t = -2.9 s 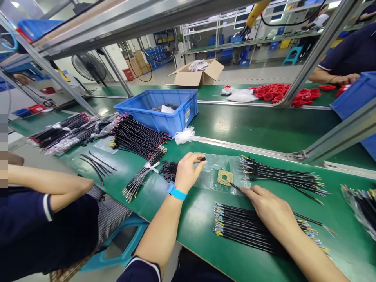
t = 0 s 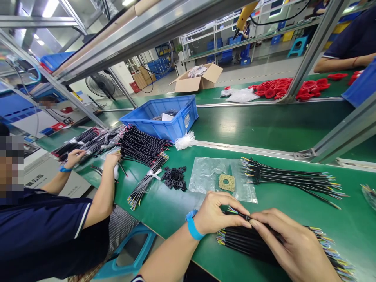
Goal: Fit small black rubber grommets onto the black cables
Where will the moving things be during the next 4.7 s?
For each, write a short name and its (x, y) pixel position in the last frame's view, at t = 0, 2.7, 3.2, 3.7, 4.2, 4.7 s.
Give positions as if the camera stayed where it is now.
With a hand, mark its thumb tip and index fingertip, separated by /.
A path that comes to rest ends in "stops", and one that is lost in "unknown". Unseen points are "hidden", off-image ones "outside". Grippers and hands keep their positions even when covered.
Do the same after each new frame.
black cable with colored wire ends: hidden hidden (282, 214) (285, 214) (297, 219) (295, 218)
small black rubber grommet: hidden hidden (187, 189) (190, 191) (227, 176) (231, 185)
left hand: (257, 229)/(249, 217) (186, 195)/(187, 192) (185, 192)/(188, 186) (189, 192)/(192, 189) (228, 177)/(228, 171) (232, 186)/(233, 181)
right hand: (255, 222)/(247, 220) (250, 219)/(246, 215) (254, 202)/(249, 196) (266, 202)/(252, 195) (282, 206)/(272, 193) (286, 216)/(260, 200)

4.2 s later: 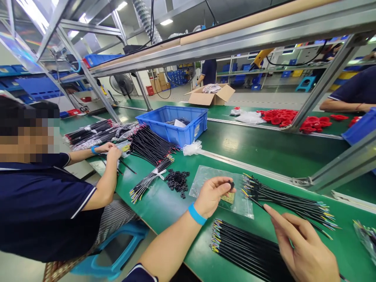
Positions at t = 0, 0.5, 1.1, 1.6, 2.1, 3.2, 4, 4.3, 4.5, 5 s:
black cable with colored wire ends: (291, 233) (289, 234) (296, 239) (288, 248) (279, 250) (285, 256) (283, 202) hidden hidden hidden
small black rubber grommet: (231, 185) (233, 194) (239, 207) (245, 218) (247, 227) (252, 232) (257, 197) hidden hidden hidden
left hand: (233, 184)/(232, 181) (235, 194)/(235, 192) (244, 208)/(239, 203) (254, 226)/(244, 217) (252, 232)/(247, 224) (257, 245)/(254, 229) (192, 167)/(194, 165) (188, 181)/(188, 179) (187, 192)/(190, 190) (187, 183)/(190, 182)
right hand: (278, 221)/(271, 205) (281, 232)/(258, 212) (284, 234)/(260, 216) (265, 232)/(256, 229) (254, 232)/(247, 239) (256, 239)/(251, 237) (262, 206)/(260, 197) (240, 231)/(240, 230) (240, 228)/(242, 234) (242, 229)/(240, 229)

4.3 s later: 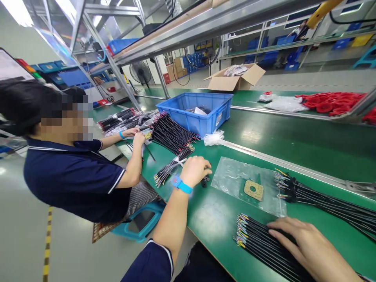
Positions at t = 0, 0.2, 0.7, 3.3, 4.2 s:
black cable with colored wire ends: hidden hidden hidden (338, 243) outside
left hand: (210, 171)/(209, 170) (207, 182)/(210, 180) (207, 173)/(210, 172) unknown
right hand: (270, 230)/(267, 228) (269, 227)/(269, 232) (271, 229)/(267, 227) (324, 237)/(302, 218) (353, 263)/(325, 229)

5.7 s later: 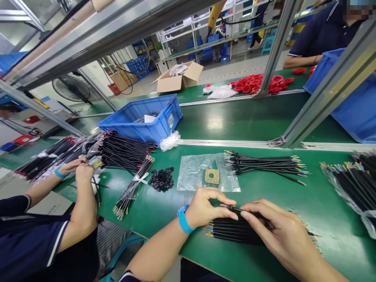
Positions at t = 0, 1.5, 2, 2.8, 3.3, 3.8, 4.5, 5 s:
black cable with colored wire ends: (267, 219) (265, 168) hidden hidden hidden hidden hidden hidden
small black rubber grommet: (231, 208) (242, 171) (242, 184) hidden hidden hidden hidden hidden
black cable with colored wire ends: hidden hidden hidden (257, 198) (259, 198) (255, 204) (261, 206) (261, 209)
small black rubber grommet: hidden hidden hidden (192, 164) (199, 168) (206, 178) (207, 180) (207, 184)
left hand: (243, 220)/(236, 206) (164, 159)/(166, 160) (175, 169)/(174, 168) (197, 165)/(193, 163) (204, 173)/(203, 167) (208, 184)/(206, 177) (211, 188)/(205, 179) (211, 192)/(205, 182)
right hand: (246, 212)/(240, 213) (250, 176)/(246, 168) unknown

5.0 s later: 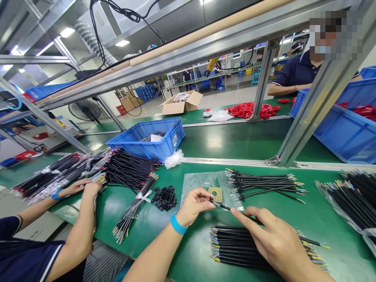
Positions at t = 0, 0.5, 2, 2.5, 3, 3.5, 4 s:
black cable with colored wire ends: (264, 224) (262, 226) (249, 229) (250, 230) (253, 230) (254, 231) (269, 192)
small black rubber grommet: (211, 201) (210, 201) (230, 219) (233, 222) (237, 225) (237, 225) (253, 193)
left hand: (216, 207)/(210, 199) (214, 209)/(209, 200) (232, 230)/(232, 219) unknown
right hand: (259, 221)/(234, 210) (256, 225)/(234, 217) (243, 234)/(233, 224) unknown

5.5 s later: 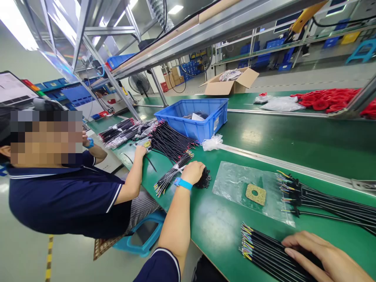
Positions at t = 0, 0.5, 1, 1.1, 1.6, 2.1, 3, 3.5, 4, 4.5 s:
black cable with colored wire ends: hidden hidden hidden (336, 242) (334, 246) (333, 249) (360, 256) (364, 267) (358, 281) (363, 273)
small black rubber grommet: hidden hidden hidden (199, 158) (230, 157) (238, 162) (269, 191) (279, 211) (283, 222) (285, 221)
left hand: (203, 165)/(203, 169) (184, 168)/(187, 167) (194, 164)/(195, 163) (199, 160)/(201, 157) (236, 162)/(230, 154) (242, 166)/(237, 159) (270, 192)/(269, 190) (291, 223)/(283, 210) (299, 240)/(290, 223) (303, 243)/(287, 222)

